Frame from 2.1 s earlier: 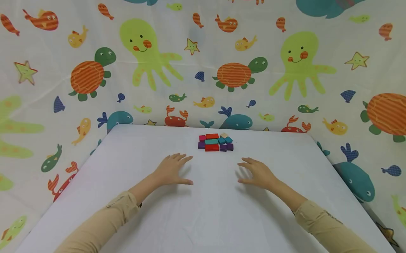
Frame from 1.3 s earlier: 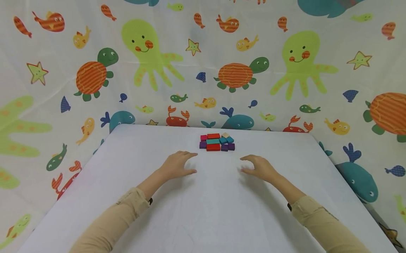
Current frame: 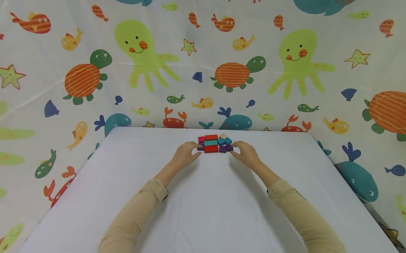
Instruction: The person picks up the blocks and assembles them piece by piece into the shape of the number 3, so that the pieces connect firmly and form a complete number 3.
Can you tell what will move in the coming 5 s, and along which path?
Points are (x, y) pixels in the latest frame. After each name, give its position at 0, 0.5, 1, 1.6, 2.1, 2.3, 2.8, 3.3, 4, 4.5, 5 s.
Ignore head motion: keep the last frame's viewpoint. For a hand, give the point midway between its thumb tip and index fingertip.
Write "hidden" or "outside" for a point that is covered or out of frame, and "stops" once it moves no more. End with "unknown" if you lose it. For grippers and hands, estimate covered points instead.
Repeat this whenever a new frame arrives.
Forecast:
left hand: (198, 150) (200, 145) (199, 141) (205, 139) (204, 140) (205, 142) (205, 144) (205, 145) (204, 143) (201, 143) (199, 144)
right hand: (228, 150) (224, 143) (220, 139) (219, 137) (219, 139) (218, 139) stops

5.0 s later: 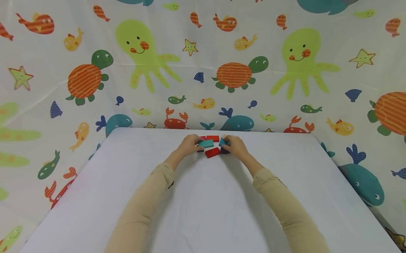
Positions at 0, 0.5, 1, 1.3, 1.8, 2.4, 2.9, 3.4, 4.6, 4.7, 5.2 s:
long teal block: (206, 143) (207, 149) (208, 160) (207, 165) (206, 169) stops
blue cube: (222, 142) (223, 148) (224, 158) (222, 164) (221, 168) stops
left hand: (201, 145) (201, 150) (202, 162) (201, 167) (201, 170) stops
right hand: (220, 143) (221, 148) (221, 160) (219, 166) (218, 169) (215, 171) (214, 172) (214, 172) (214, 172) (214, 172) (216, 168)

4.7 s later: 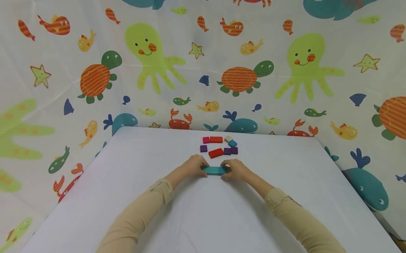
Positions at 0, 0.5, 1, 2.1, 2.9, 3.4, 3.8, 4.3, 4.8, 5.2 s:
blue cube: (233, 143) (233, 143) (233, 143) (233, 143) (232, 142) (232, 143) (233, 142) (235, 139) (235, 145) (233, 154)
right hand: (217, 172) (219, 168) (225, 154) (232, 143) (231, 144) (230, 144) (231, 142) (234, 141) (233, 146) (231, 155)

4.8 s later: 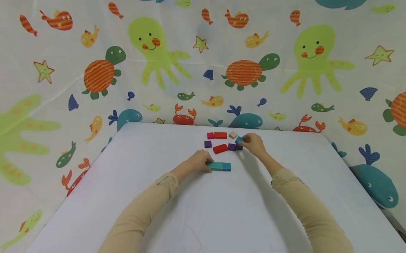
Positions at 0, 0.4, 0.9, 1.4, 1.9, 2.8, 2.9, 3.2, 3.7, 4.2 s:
blue cube: (239, 141) (238, 150) (235, 157) (233, 160) stops
right hand: (238, 141) (235, 151) (232, 158) (231, 160) (230, 160) (228, 161) (229, 161) (229, 161) (232, 160) (239, 150)

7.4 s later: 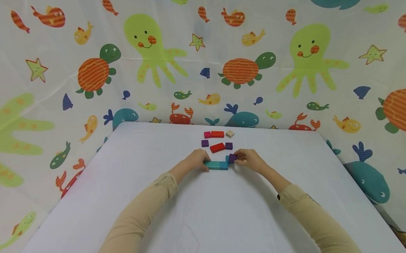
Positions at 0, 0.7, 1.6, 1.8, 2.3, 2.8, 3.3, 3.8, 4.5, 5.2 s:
purple cube: (232, 158) (231, 169) (231, 173) stops
right hand: (231, 159) (229, 170) (230, 173) (230, 173) (230, 173) (228, 165) (229, 153) (230, 146) (227, 145) (226, 145)

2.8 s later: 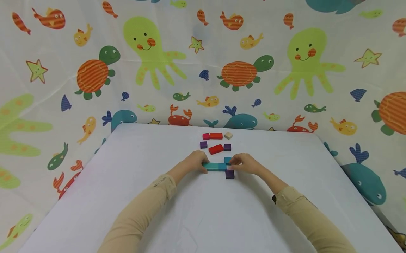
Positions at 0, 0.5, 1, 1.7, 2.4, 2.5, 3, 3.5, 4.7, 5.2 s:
purple cube: (227, 147) (227, 147) (227, 147) (227, 147) (227, 147) (227, 146) (228, 148) (230, 148) (232, 159) (232, 170)
right hand: (226, 167) (227, 154) (228, 147) (226, 147) (224, 147) (225, 148) (226, 149) (228, 148) (230, 160) (228, 171)

